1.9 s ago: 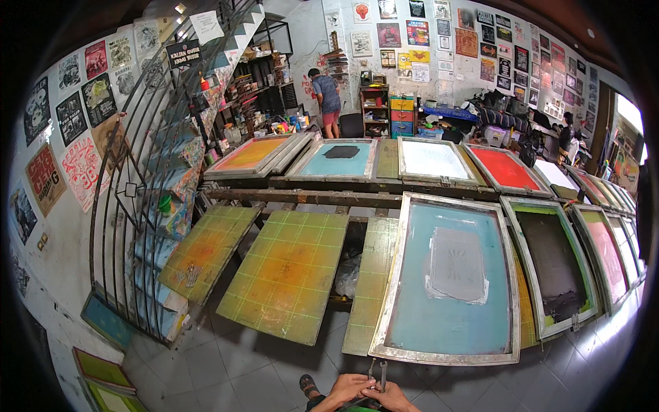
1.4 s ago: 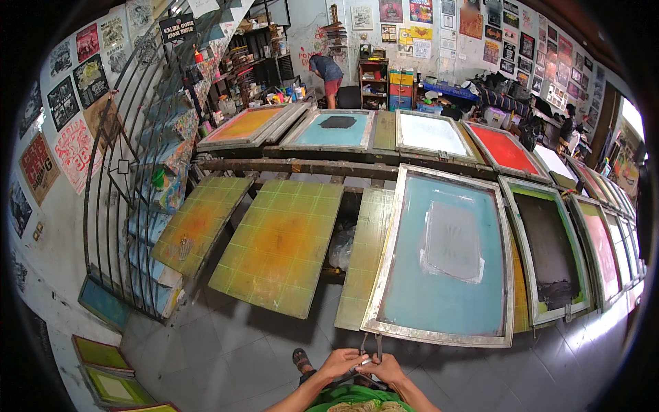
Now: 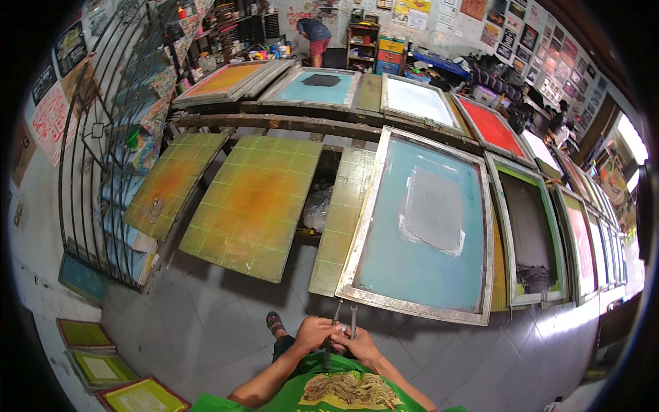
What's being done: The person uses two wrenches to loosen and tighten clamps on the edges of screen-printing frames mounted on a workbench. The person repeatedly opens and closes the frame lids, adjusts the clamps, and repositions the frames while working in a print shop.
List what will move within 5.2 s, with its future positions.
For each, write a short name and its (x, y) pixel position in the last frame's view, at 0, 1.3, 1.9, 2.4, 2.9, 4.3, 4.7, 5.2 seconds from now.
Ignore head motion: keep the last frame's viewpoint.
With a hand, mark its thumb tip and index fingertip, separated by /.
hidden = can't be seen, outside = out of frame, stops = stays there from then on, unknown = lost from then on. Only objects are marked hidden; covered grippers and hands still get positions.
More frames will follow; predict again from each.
steel wrench: (334, 327) (338, 337) (340, 338) (341, 337) (346, 335) (337, 332) stops
left hand: (339, 328)/(337, 327) (345, 318)/(342, 313) (341, 307)/(343, 309) (344, 308)/(335, 308) (346, 307)/(336, 308) (343, 306)/(340, 309) (344, 306)/(338, 309) (331, 307)/(334, 312)
right hand: (333, 337)/(332, 333) (332, 342)/(343, 344) (333, 347)/(350, 348) (333, 347)/(347, 350) (337, 345)/(351, 345) (336, 338)/(350, 343) (335, 338)/(342, 344) (333, 336)/(341, 342)

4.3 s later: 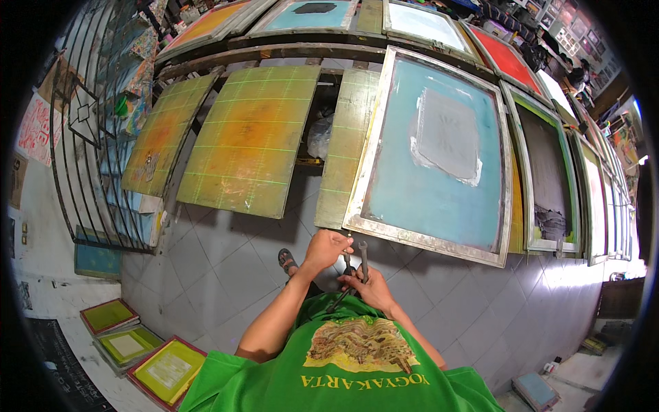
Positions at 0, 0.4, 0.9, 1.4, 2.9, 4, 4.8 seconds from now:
steel wrench: (348, 269) (347, 270) (346, 271) (341, 259) stops
left hand: (353, 239)/(351, 243) (355, 239)/(349, 243) (341, 241)/(345, 247) (346, 260)/(341, 250) (347, 261)/(338, 257) (344, 259)/(336, 256) (343, 257)/(343, 258)
right hand: (347, 276)/(362, 281) (347, 276)/(354, 282) (345, 274)/(353, 281) (334, 274)/(333, 276) (330, 271)/(329, 260) (334, 273)/(331, 267) (335, 273)/(337, 274)

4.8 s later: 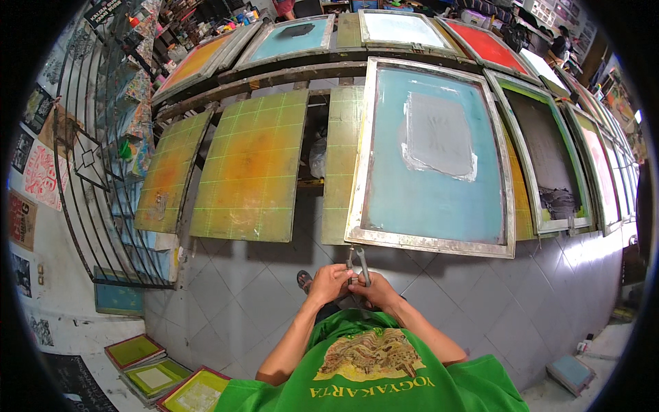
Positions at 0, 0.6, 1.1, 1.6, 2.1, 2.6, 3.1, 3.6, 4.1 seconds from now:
right hand: (347, 287)/(349, 287) (345, 287)/(344, 283) (343, 288)/(346, 280) (348, 285)/(345, 278) (341, 288)/(343, 278) (344, 289)/(342, 276) (350, 287)/(350, 280) (342, 289)/(341, 283) (345, 288)/(342, 275)

